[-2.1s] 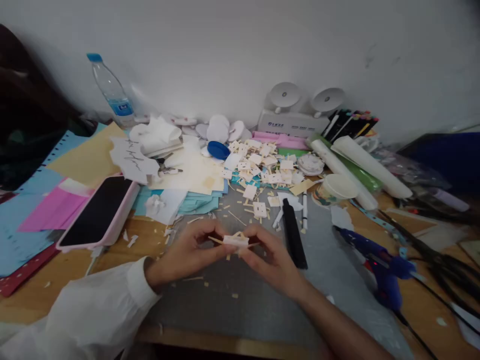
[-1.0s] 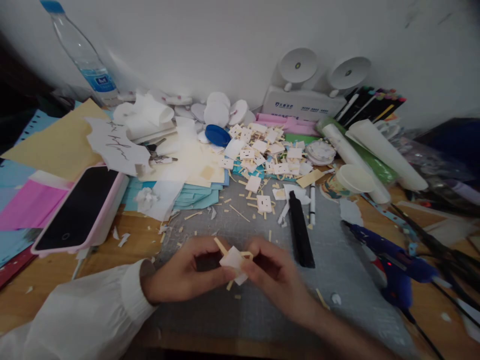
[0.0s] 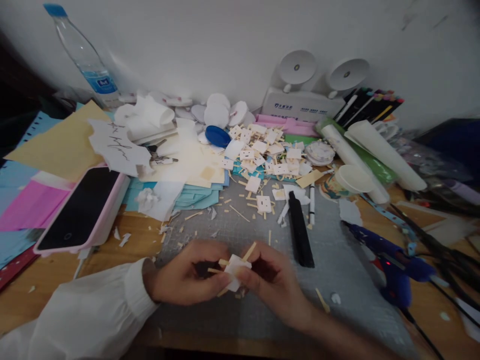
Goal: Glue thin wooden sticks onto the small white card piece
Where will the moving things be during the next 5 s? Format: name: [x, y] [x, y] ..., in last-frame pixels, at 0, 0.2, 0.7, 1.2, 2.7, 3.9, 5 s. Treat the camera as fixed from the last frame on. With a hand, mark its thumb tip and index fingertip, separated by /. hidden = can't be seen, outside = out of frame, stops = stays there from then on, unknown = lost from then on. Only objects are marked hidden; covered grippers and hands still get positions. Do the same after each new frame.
small white card with wooden sticks: [236, 271] [239, 268] [241, 253] [235, 249] [226, 255] [238, 241] [230, 274]
black utility knife: [301, 232] [301, 232] [301, 232] [301, 232] [301, 232] [301, 232] [317, 226]
left hand: [232, 279]/[229, 288] [234, 281]/[235, 289] [233, 256]/[231, 260] [232, 255]/[230, 240] [234, 263]/[230, 255] [221, 236]/[224, 226] [218, 280]/[227, 272]
right hand: [238, 270]/[247, 276] [238, 270]/[248, 273] [244, 257]/[248, 259] [232, 263]/[233, 270] [237, 259]/[244, 258] [245, 244]/[251, 241] [322, 237]/[314, 216]

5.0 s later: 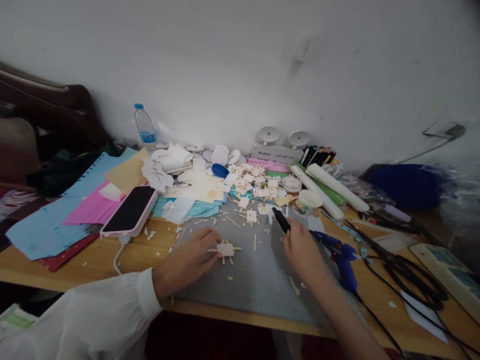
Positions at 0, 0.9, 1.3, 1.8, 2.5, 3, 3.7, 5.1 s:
black utility knife: [286, 226] [261, 215] [264, 213] [291, 226] [273, 248] [267, 258] [264, 272] [272, 257]
left hand: [218, 253]/[224, 248] [232, 248]/[232, 245] [227, 254]/[234, 246] [227, 253]/[237, 244] [228, 256]/[236, 245] [228, 255]/[237, 244] [227, 260]/[236, 246] [228, 251]/[231, 237]
right hand: [290, 234]/[285, 221] [263, 213]/[260, 207] [268, 216]/[270, 213] [278, 221]/[282, 225] [254, 242]/[246, 226] [247, 247]/[243, 239] [245, 258]/[239, 252] [252, 247]/[252, 236]

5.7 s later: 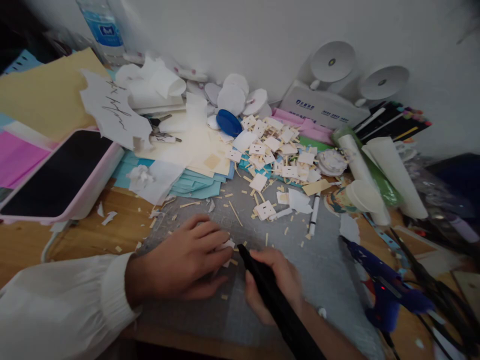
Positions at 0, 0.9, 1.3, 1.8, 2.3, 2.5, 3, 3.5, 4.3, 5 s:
small white card with wooden sticks: [226, 248] [228, 246] [228, 246] [229, 247] [229, 246] [228, 246] [228, 246] [229, 246] [229, 247] [240, 270]
black utility knife: [280, 306] [275, 305] [269, 302] [267, 302] [265, 303] [263, 304] [280, 310] [275, 305] [272, 310] [316, 273]
left hand: [227, 272]/[233, 257] [224, 263]/[237, 252] [225, 263]/[237, 251] [224, 266]/[236, 252] [226, 264]/[238, 251] [226, 264]/[238, 251] [226, 263]/[237, 252] [227, 265]/[238, 252] [229, 261]/[238, 250] [232, 282]/[250, 272]
right hand: [249, 275]/[250, 257] [250, 274]/[247, 259] [248, 272]/[244, 259] [248, 271]/[240, 261] [247, 269]/[238, 259] [246, 269]/[237, 261] [255, 277]/[249, 270] [250, 271]/[247, 260] [246, 279]/[242, 272] [263, 256]/[267, 231]

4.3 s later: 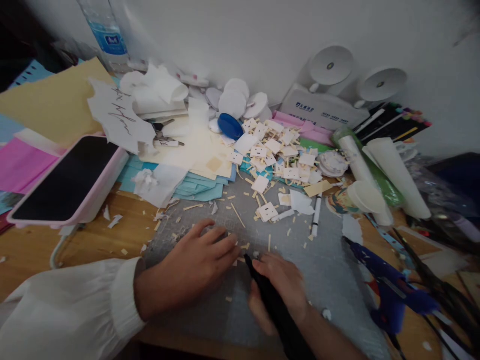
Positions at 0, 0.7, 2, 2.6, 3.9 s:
small white card with wooden sticks: [233, 249] [245, 272] [226, 278] [216, 282] [229, 251]
black utility knife: [277, 312] [321, 275] [311, 311] [327, 313] [308, 311]
left hand: [233, 263]/[242, 252] [238, 284]/[255, 274] [244, 276]/[240, 269] [241, 277]/[233, 261] [228, 259]/[235, 252]
right hand: [250, 281]/[247, 274] [267, 258]/[270, 233] [250, 276]/[262, 252] [267, 264]/[279, 250] [257, 265]/[254, 251]

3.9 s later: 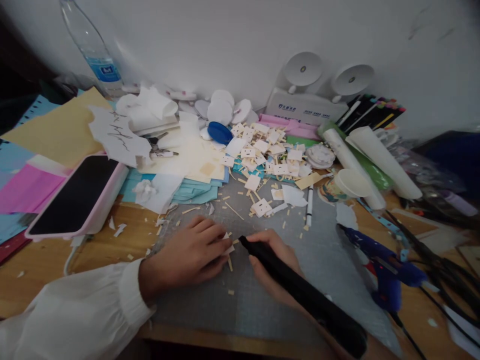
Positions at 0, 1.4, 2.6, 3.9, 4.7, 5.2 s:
small white card with wooden sticks: [227, 247] [227, 247] [236, 253] [233, 249] [227, 254] [219, 255]
black utility knife: [301, 292] [277, 301] [312, 273] [301, 264] [298, 270] [296, 278]
left hand: [226, 254]/[232, 248] [225, 254]/[232, 246] [229, 263]/[241, 255] [226, 232]/[237, 233] [234, 253]/[229, 250] [225, 256]/[232, 257]
right hand: [253, 256]/[249, 244] [243, 262]/[236, 250] [256, 250]/[259, 229] [249, 247]/[255, 225] [246, 256]/[253, 228] [240, 258]/[249, 233]

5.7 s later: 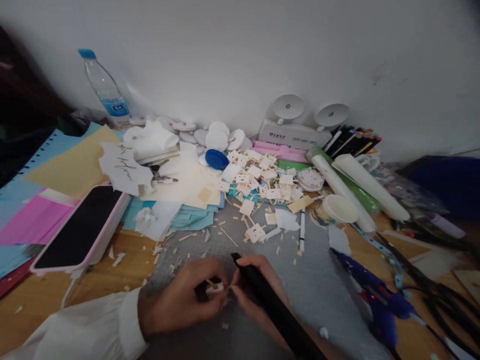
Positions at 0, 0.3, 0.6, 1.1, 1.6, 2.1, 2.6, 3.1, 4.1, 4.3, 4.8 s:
small white card with wooden sticks: [215, 289] [213, 288] [212, 285] [213, 288] [225, 280] [229, 273] [219, 268] [216, 276] [227, 277] stops
black utility knife: [276, 310] [274, 314] [273, 319] [274, 315] [306, 274] [297, 266] [314, 287] [304, 276] [299, 296] [292, 294] [281, 304]
left hand: [221, 293]/[229, 291] [218, 290]/[227, 291] [217, 286]/[223, 287] [218, 290]/[224, 291] [223, 283]/[225, 280] [215, 278]/[222, 279] [217, 278]/[221, 279] [210, 271]/[222, 265] [219, 284]/[235, 275] [220, 285]/[236, 273] [219, 288]/[239, 274]
right hand: [235, 289]/[239, 265] [231, 288]/[234, 265] [229, 287]/[235, 265] [236, 282]/[243, 261] [278, 238]/[288, 227] [283, 237]/[286, 222] [279, 245]/[278, 230] [268, 245]/[266, 234] [257, 266]/[253, 257] [253, 265]/[249, 257] [243, 275]/[238, 267]

